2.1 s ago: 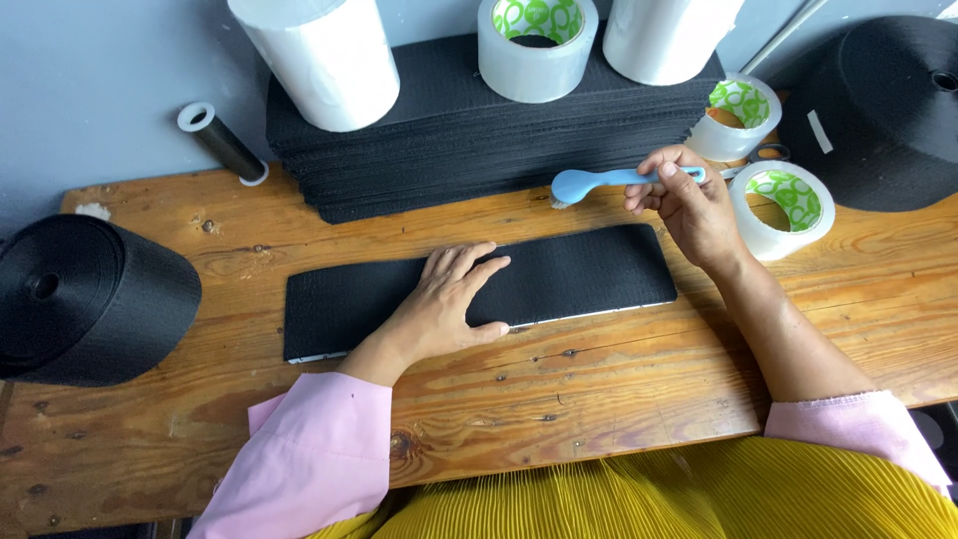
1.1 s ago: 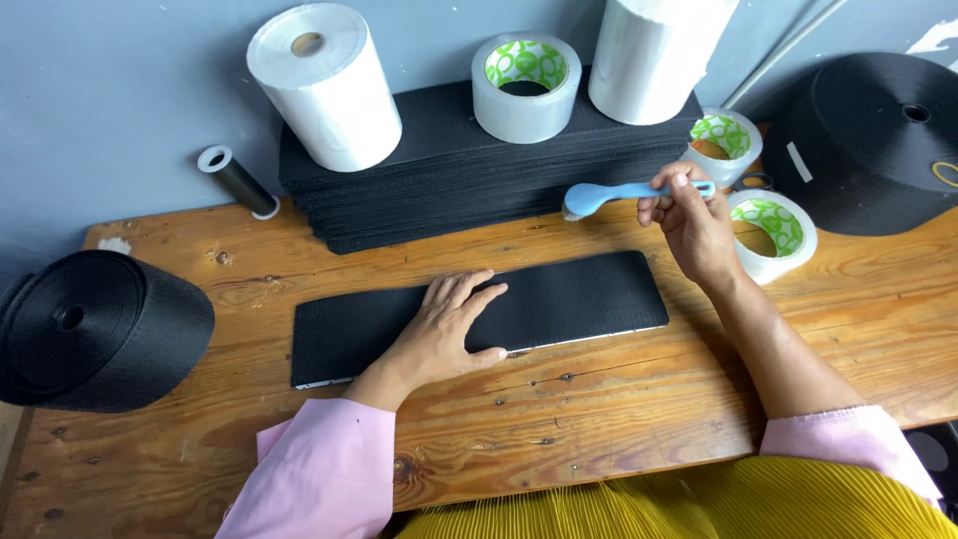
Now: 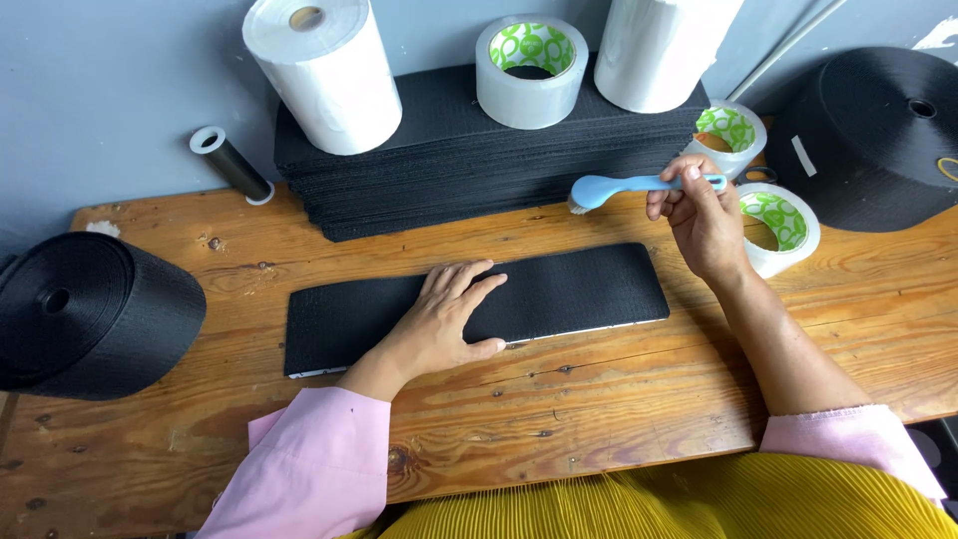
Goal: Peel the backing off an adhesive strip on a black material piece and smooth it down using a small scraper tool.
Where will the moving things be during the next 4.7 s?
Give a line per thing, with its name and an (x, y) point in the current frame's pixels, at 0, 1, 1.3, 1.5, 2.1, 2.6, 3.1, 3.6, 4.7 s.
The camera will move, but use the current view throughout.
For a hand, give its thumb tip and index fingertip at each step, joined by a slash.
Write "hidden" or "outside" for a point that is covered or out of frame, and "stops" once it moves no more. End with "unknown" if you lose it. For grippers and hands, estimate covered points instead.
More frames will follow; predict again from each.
light blue plastic brush: (641, 184) (641, 185) (621, 202) (589, 262) (576, 241) (598, 207) (597, 227) (559, 266) (580, 281)
left hand: (498, 348)/(502, 280) (498, 349)/(503, 280) (498, 347)/(503, 280) (498, 347)/(503, 281) (498, 348)/(503, 281) (502, 348)/(507, 281) (510, 348)/(515, 273) (512, 345)/(504, 250) (499, 353)/(495, 259)
right hand: (692, 169)/(668, 174) (695, 166)/(670, 174) (668, 179)/(644, 185) (616, 225)/(598, 235) (597, 223)/(582, 228) (619, 201)/(602, 200) (627, 202)/(607, 212) (582, 248)/(569, 256) (595, 240)/(584, 261)

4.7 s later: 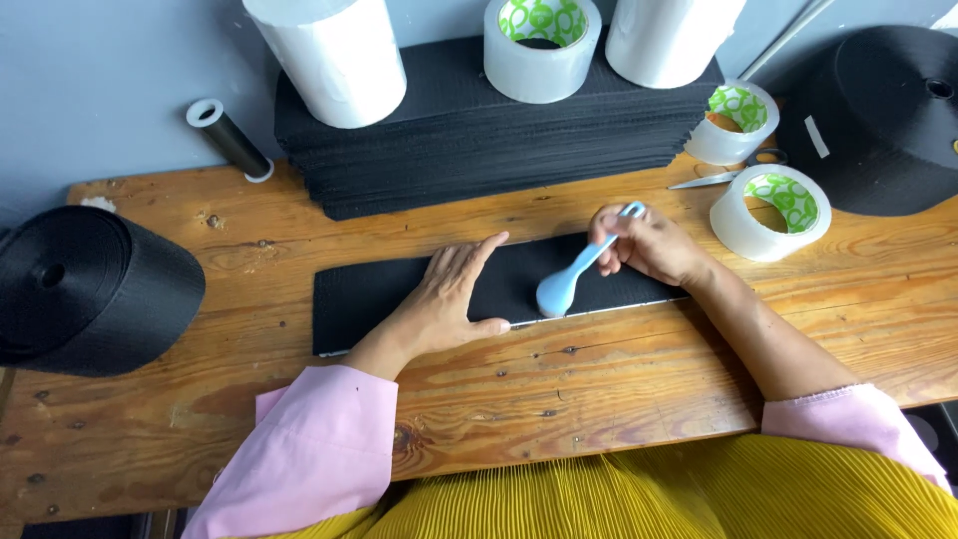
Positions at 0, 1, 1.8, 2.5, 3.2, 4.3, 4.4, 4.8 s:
light blue plastic brush: (587, 259) (597, 186) (595, 192) (574, 217) (573, 235) (570, 220) (580, 212) (606, 201)
black rectangular material strip: (501, 290) (507, 286) (509, 287) (514, 287) (524, 291) stops
left hand: (504, 331)/(501, 236) (513, 326)/(508, 228) (515, 324)/(509, 229) (521, 326)/(515, 230) (500, 336)/(497, 231) (504, 333)/(497, 235) (503, 332)/(497, 234) (498, 335)/(501, 260)
right hand: (603, 218)/(592, 239) (624, 178)/(605, 179) (625, 177)/(605, 182) (597, 205)/(582, 209) (594, 211)/(579, 223) (596, 205)/(580, 211) (605, 196)/(588, 202) (637, 176)/(617, 187)

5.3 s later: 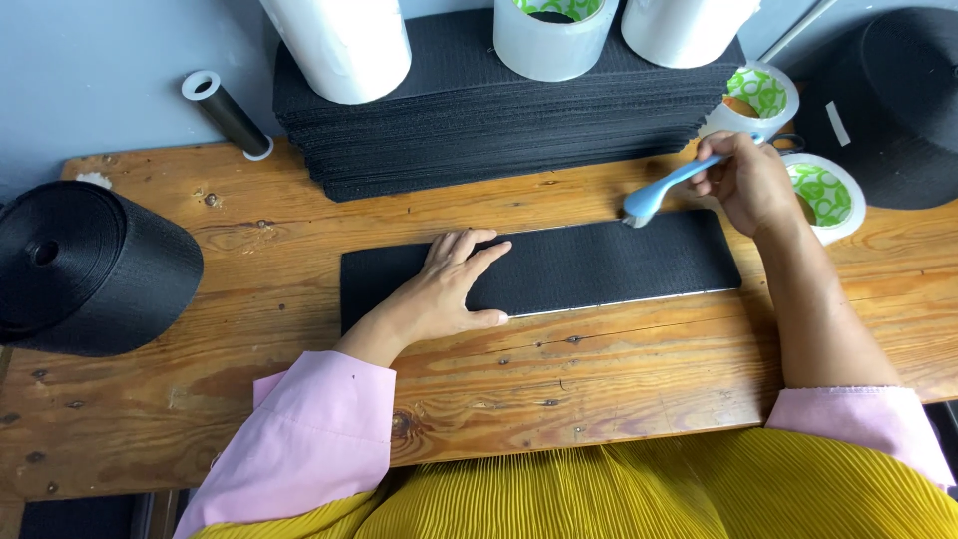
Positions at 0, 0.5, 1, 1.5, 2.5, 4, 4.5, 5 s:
light blue plastic brush: (681, 175) (582, 236) (591, 197) (602, 200) (586, 196) (581, 205) (580, 202) (548, 261)
left hand: (502, 318)/(509, 247) (516, 317)/(520, 246) (516, 317)/(523, 246) (520, 315)/(516, 218) (521, 314)/(516, 216) (496, 321)/(497, 220) (493, 321)/(494, 215) (491, 322)/(489, 210)
right hand: (716, 145)/(704, 157) (603, 206)/(589, 219) (618, 176)/(598, 187) (634, 177)/(613, 187) (612, 180)/(593, 186) (608, 185)/(590, 194) (610, 186)/(592, 188) (565, 240)/(554, 242)

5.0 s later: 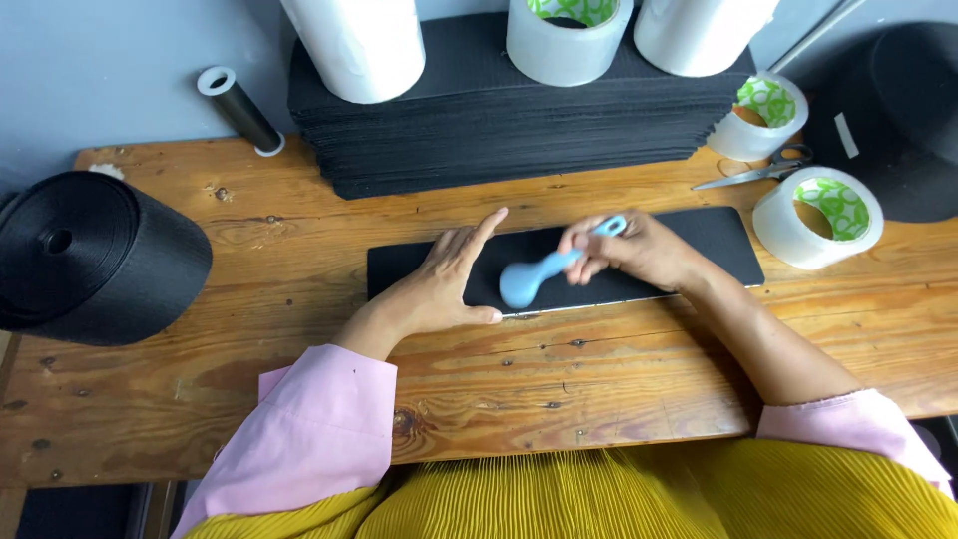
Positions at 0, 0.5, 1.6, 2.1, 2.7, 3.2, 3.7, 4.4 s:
light blue plastic brush: (557, 264) (545, 264) (561, 207) (564, 207) (505, 284) (506, 246) (513, 228) (510, 229)
left hand: (499, 321)/(501, 210) (500, 322)/(502, 212) (499, 322)/(494, 207) (461, 325)/(450, 214) stops
right hand: (575, 243)/(564, 245) (559, 242)/(547, 247) (585, 194)/(572, 199) (589, 193)/(574, 200) (520, 259)/(507, 265) (527, 232)/(513, 234) (537, 216)/(519, 221) (531, 217)/(515, 221)

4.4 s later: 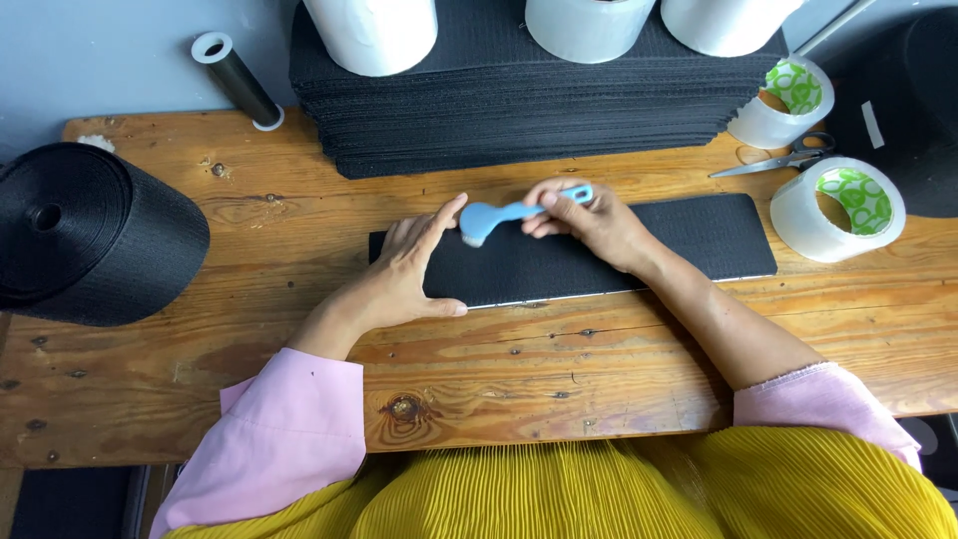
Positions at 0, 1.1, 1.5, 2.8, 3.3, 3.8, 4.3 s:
light blue plastic brush: (519, 211) (514, 265) (513, 270) (525, 209) (515, 205) (509, 232) (507, 245)
left hand: (467, 314)/(459, 198) (467, 313)/(459, 198) (466, 315)/(458, 197) (413, 319)/(420, 238) (414, 318)/(419, 239) (419, 318)/(425, 238) (424, 318)/(434, 239)
right hand: (542, 199)/(525, 203) (534, 233)/(518, 237) (529, 245)/(513, 251) (547, 193)/(531, 200) (539, 195)/(523, 199) (530, 214)/(516, 218) (526, 235)/(516, 231)

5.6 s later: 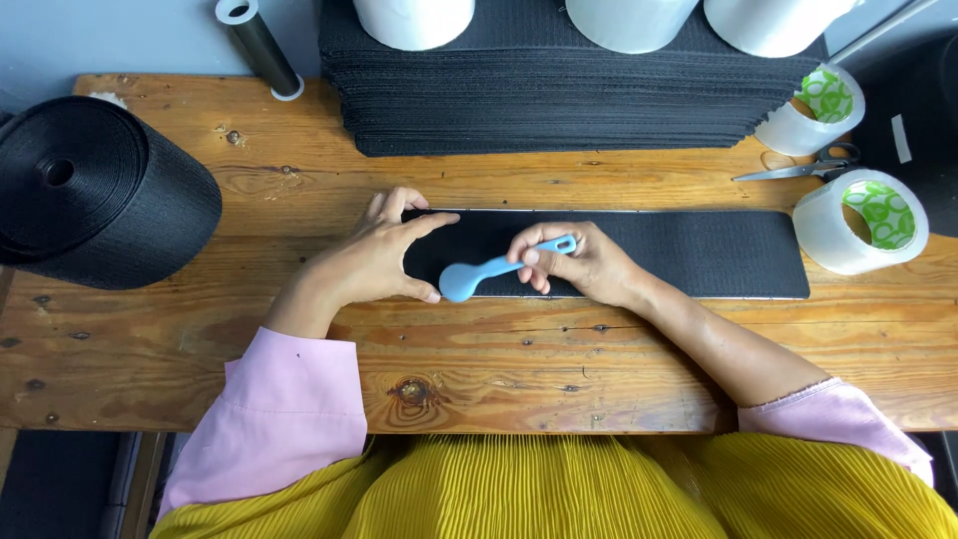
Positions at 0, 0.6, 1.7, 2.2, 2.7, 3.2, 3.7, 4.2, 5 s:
light blue plastic brush: (503, 265) (511, 220) (487, 214) (480, 219) (466, 231) (451, 246) (459, 223) (486, 217) (550, 192)
left hand: (439, 303)/(447, 222) (437, 304)/(447, 181) (419, 299)/(422, 204) (419, 302)/(415, 214) (417, 300)/(418, 208) (415, 302)/(425, 185) (416, 304)/(427, 189) (416, 304)/(420, 194) (416, 303)/(417, 213)
right hand: (525, 256)/(512, 253) (534, 215)/(520, 212) (508, 211)/(497, 207) (500, 214)/(489, 212) (484, 235)/(472, 228) (468, 250)/(455, 238) (474, 236)/(464, 219) (510, 219)/(496, 208) (576, 195)/(563, 183)

